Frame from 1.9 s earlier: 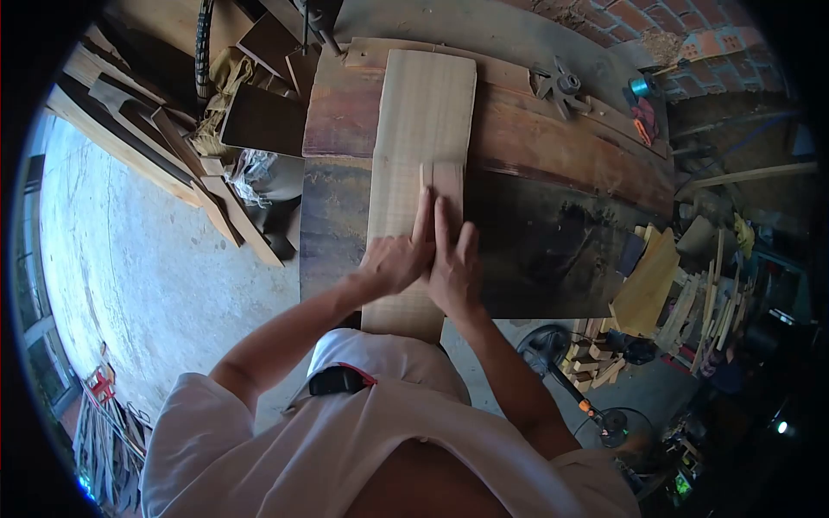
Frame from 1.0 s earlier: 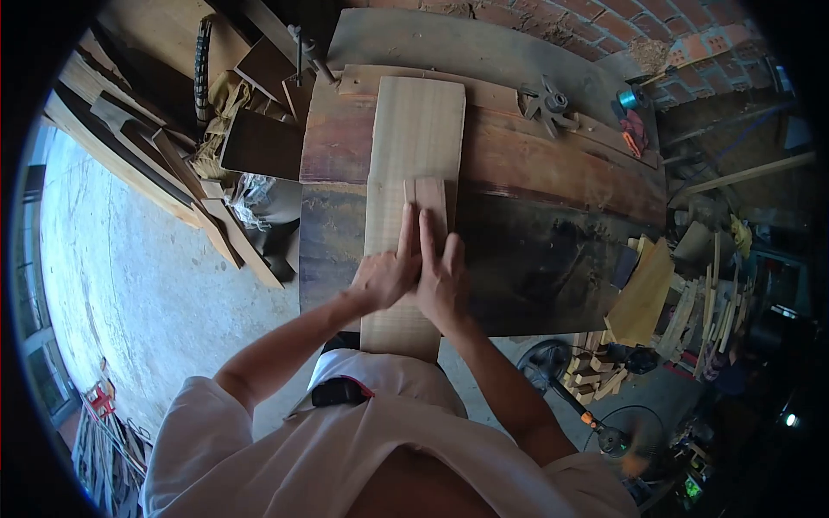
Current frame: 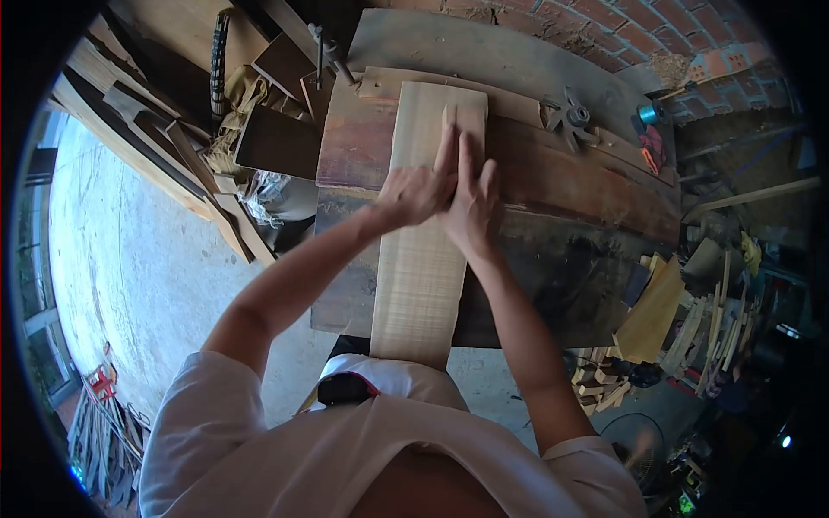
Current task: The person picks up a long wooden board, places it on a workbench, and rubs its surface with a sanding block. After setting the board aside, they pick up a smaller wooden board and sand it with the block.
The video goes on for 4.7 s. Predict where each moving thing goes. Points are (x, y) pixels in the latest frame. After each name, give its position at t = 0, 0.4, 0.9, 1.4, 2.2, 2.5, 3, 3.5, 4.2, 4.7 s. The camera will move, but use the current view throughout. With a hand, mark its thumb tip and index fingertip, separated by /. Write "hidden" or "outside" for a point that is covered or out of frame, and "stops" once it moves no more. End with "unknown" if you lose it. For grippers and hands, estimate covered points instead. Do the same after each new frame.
wooden sanding block: (462, 140) (466, 128) (459, 140) (453, 210) (417, 153) (410, 254) (425, 88) (473, 171) (439, 271) (484, 68)
left hand: (454, 182)/(441, 126) (460, 162)/(445, 111) (457, 176)/(448, 124) (443, 247)/(426, 191) (407, 190)/(396, 140) (406, 297)/(381, 248) (411, 116)/(398, 73) (455, 212)/(447, 154) (423, 320)/(414, 271) (476, 86)/(464, 47)
right hand: (441, 192)/(469, 137) (445, 173)/(473, 126) (440, 190)/(471, 138) (430, 256)/(470, 209) (396, 204)/(425, 151) (402, 305)/(417, 255) (401, 127)/(433, 86) (444, 217)/(485, 171) (418, 320)/(451, 272) (456, 96)/(495, 64)

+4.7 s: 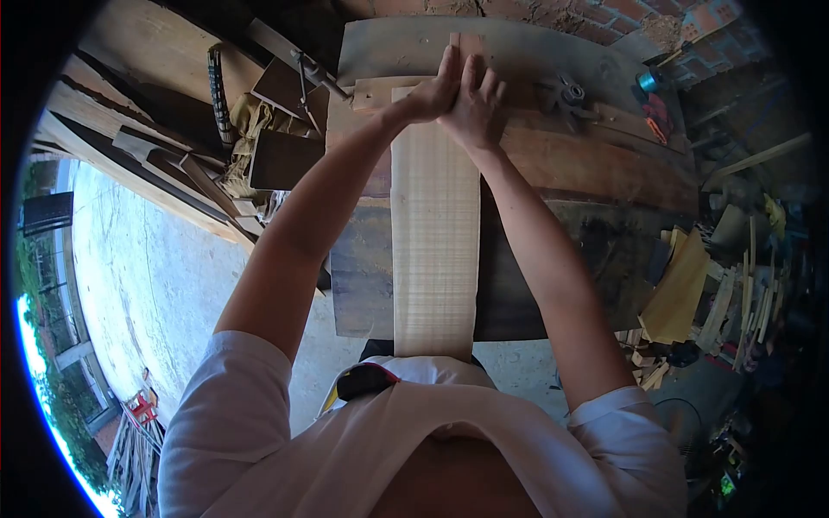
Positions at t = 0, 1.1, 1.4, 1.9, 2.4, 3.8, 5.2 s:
wooden sanding block: (466, 62) (432, 199) (450, 212) (462, 124) (407, 150) (449, 251) (395, 72)
left hand: (462, 82)/(444, 44) (422, 248)/(428, 207) (434, 268)/(434, 246) (450, 163)/(452, 123) (406, 196)/(383, 149) (439, 304)/(430, 259) (387, 108)/(392, 88)
right hand: (443, 95)/(474, 57) (419, 255)/(433, 201) (438, 262)/(453, 209) (437, 174)/(467, 124) (399, 204)/(411, 145) (436, 302)/(455, 256) (382, 112)/(395, 68)

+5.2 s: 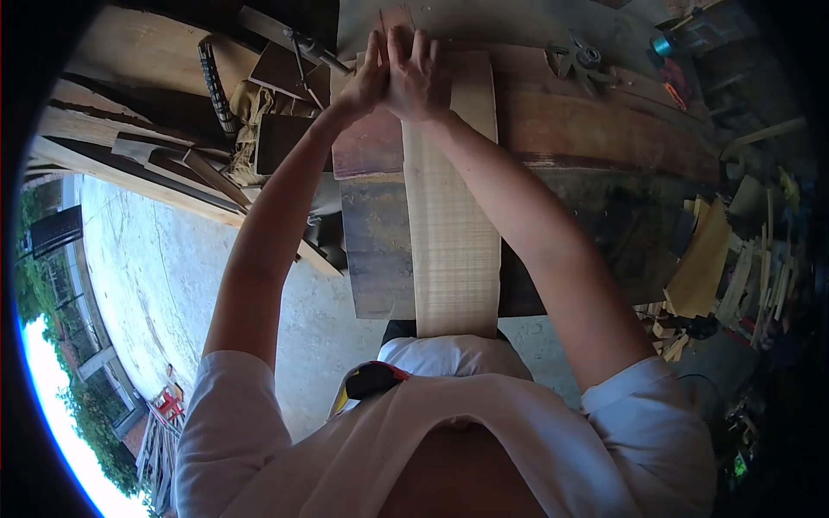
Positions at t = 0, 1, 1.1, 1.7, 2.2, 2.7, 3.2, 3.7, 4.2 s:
long pale wooden board: (452, 186) (452, 186) (452, 186) (452, 186) (452, 186) (455, 193) (479, 208) (653, 197) (650, 208)
wooden sanding block: (398, 41) (473, 52) (475, 109) (392, 62) (489, 248) (577, 237) stops
left hand: (393, 79)/(396, 58) (468, 81)/(442, 48) (467, 160)/(461, 120) (391, 91)/(375, 67) (480, 291)/(473, 253) (438, 259)/(401, 225) (469, 277)/(454, 258) (499, 377)/(509, 345) (371, 375)/(371, 360)
right hand: (388, 82)/(397, 36) (454, 92)/(478, 47) (457, 163)/(481, 110) (392, 105)/(398, 54) (482, 299)/(502, 259) (498, 305)/(519, 281) (498, 318)/(525, 291) (658, 280)/(650, 274) (661, 289)/(674, 280)

